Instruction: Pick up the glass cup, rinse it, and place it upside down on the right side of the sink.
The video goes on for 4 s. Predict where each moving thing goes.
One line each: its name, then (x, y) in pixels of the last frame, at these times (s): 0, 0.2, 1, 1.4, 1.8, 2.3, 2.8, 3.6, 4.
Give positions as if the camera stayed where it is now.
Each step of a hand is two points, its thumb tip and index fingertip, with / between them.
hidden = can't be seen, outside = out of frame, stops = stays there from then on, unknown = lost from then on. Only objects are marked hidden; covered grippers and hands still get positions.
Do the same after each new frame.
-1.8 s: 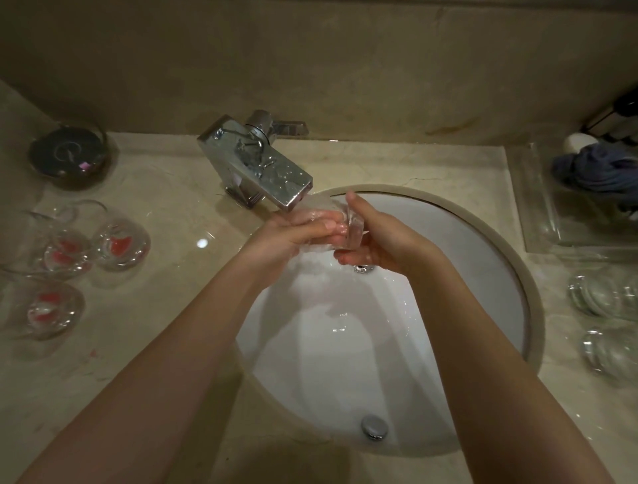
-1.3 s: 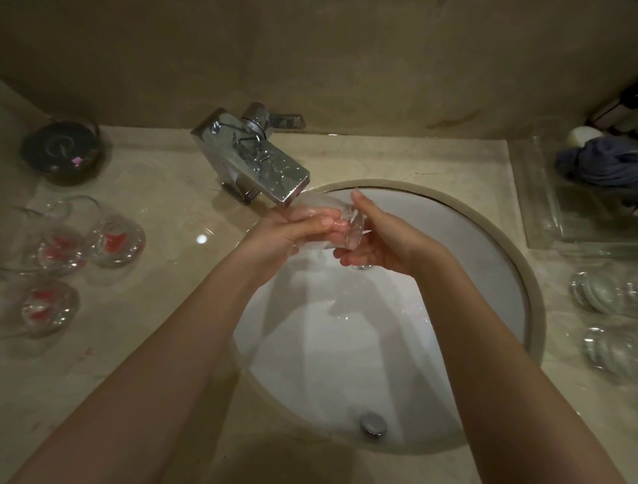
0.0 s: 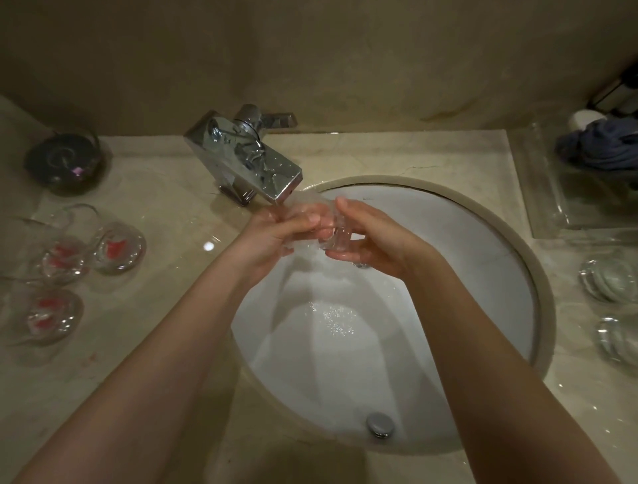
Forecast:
clear glass cup: (315, 224) (320, 225) (303, 232) (304, 234) (313, 241) (312, 242) (300, 241) (299, 239) (293, 245)
left hand: (320, 219)/(334, 208) (323, 223)/(334, 205) (303, 211)/(289, 192) (293, 214)/(293, 197) (308, 208)/(306, 205) (291, 215)/(309, 217) (274, 218)/(302, 221) (277, 212)/(300, 216) (279, 223)/(295, 215)
right hand: (326, 209)/(318, 212) (328, 212)/(323, 218) (313, 199)/(300, 213) (298, 200)/(294, 215) (309, 207)/(290, 225) (316, 207)/(289, 223) (288, 220)/(283, 234) (284, 213)/(303, 226) (288, 214)/(290, 230)

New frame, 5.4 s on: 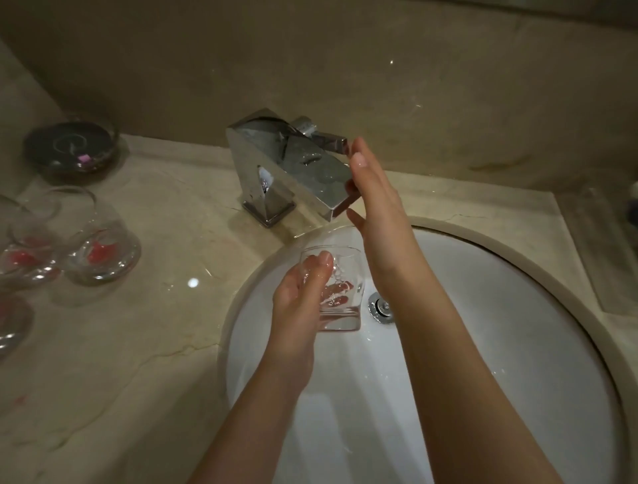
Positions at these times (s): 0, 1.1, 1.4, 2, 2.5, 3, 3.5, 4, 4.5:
clear glass cup: (334, 288) outside hidden hidden hidden outside hidden hidden hidden
clear glass cup: (10, 323) (10, 323) (10, 323) (10, 323) (10, 323) (10, 323) (10, 323) (10, 323) (7, 310)
left hand: (333, 259)/(333, 257) (510, 379)/(485, 370) outside outside outside outside outside/(315, 385) outside/(0, 304) outside
right hand: (351, 154)/(353, 133) (513, 379)/(503, 366) outside outside outside outside outside/(386, 390) (29, 434)/(52, 301) outside

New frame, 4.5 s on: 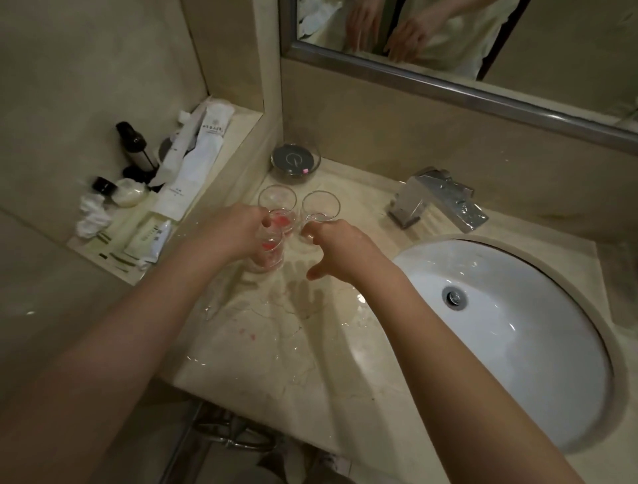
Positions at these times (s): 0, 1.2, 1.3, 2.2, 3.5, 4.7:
clear glass cup: (263, 248) (351, 261) (370, 264) (427, 262) (432, 261) (441, 262)
left hand: (268, 261)/(268, 223) (380, 271)/(360, 232) (411, 276)/(388, 232) (470, 266)/(453, 232) (468, 264)/(452, 233) (465, 253)/(468, 258)
right hand: (307, 276)/(301, 229) (371, 257)/(378, 236) (397, 261)/(404, 240) (459, 185)/(456, 179) (463, 177)/(456, 176) (457, 271)/(466, 251)

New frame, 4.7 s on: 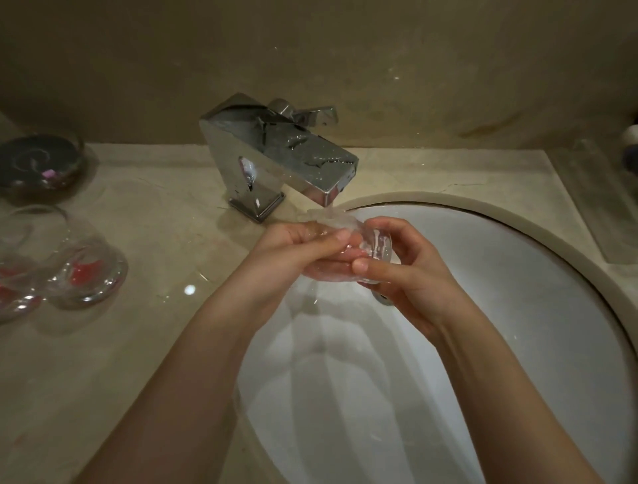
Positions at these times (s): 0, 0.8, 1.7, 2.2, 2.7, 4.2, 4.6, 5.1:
clear glass cup: (346, 250) (345, 245) (347, 246) (353, 243) (363, 253) (338, 245) (332, 259) (340, 256)
left hand: (348, 238)/(362, 243) (354, 242)/(364, 234) (360, 246)/(371, 238) (368, 246)/(373, 233) (371, 249)/(381, 243) (328, 202)/(313, 204) (333, 227)/(333, 227) (329, 217)/(336, 226)
right hand: (351, 271)/(360, 228) (355, 227)/(342, 239) (354, 255)/(351, 233) (366, 228)/(353, 218) (381, 213)/(346, 252) (362, 215)/(319, 240) (340, 220)/(307, 239) (359, 218)/(317, 239)

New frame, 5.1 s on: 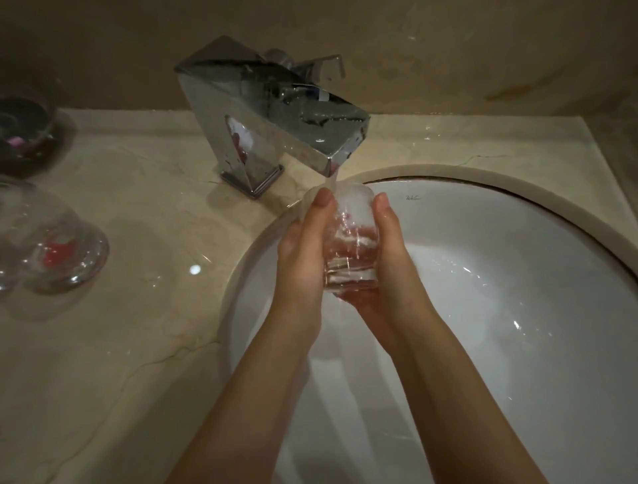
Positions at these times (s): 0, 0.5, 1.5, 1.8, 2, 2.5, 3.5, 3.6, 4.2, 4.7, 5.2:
clear glass cup: (345, 237) (337, 235) (335, 234) (337, 242) (342, 253) (339, 247) (327, 247) (347, 275) (530, 390) hidden hidden
left hand: (333, 192)/(341, 203) (339, 189)/(348, 199) (338, 198)/(353, 212) (343, 213)/(343, 209) (358, 217)/(349, 216) (327, 201)/(336, 202) (328, 195)/(344, 201) (345, 216)/(360, 246) (492, 290)/(476, 347) outside unknown
right hand: (368, 193)/(319, 218) (363, 197)/(312, 211) (377, 207)/(311, 222) (375, 212)/(328, 236) (379, 226)/(344, 239) (394, 158)/(376, 131) (371, 139)/(356, 143) (358, 220)/(352, 230) (497, 298)/(474, 324) outside unknown

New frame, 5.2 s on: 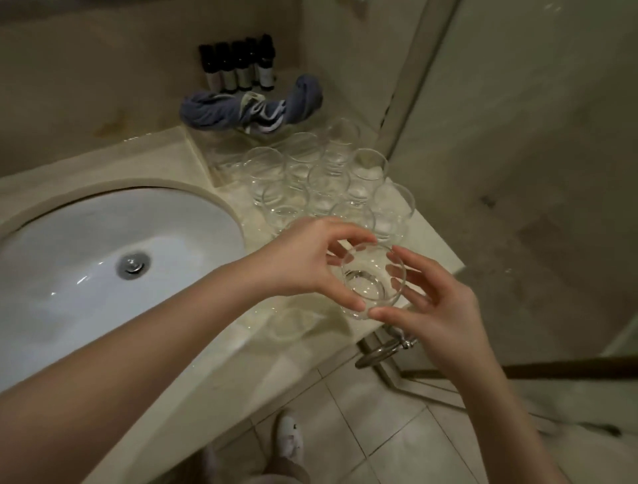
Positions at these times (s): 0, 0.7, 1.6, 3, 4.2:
clear glass cup: (370, 277) (416, 249) (347, 244) hidden hidden
left hand: (364, 309)/(379, 239) (403, 275)/(405, 226) (99, 283)/(120, 212) outside outside
right hand: (364, 319)/(390, 248) (397, 280)/(410, 227) (155, 263)/(133, 202) outside outside

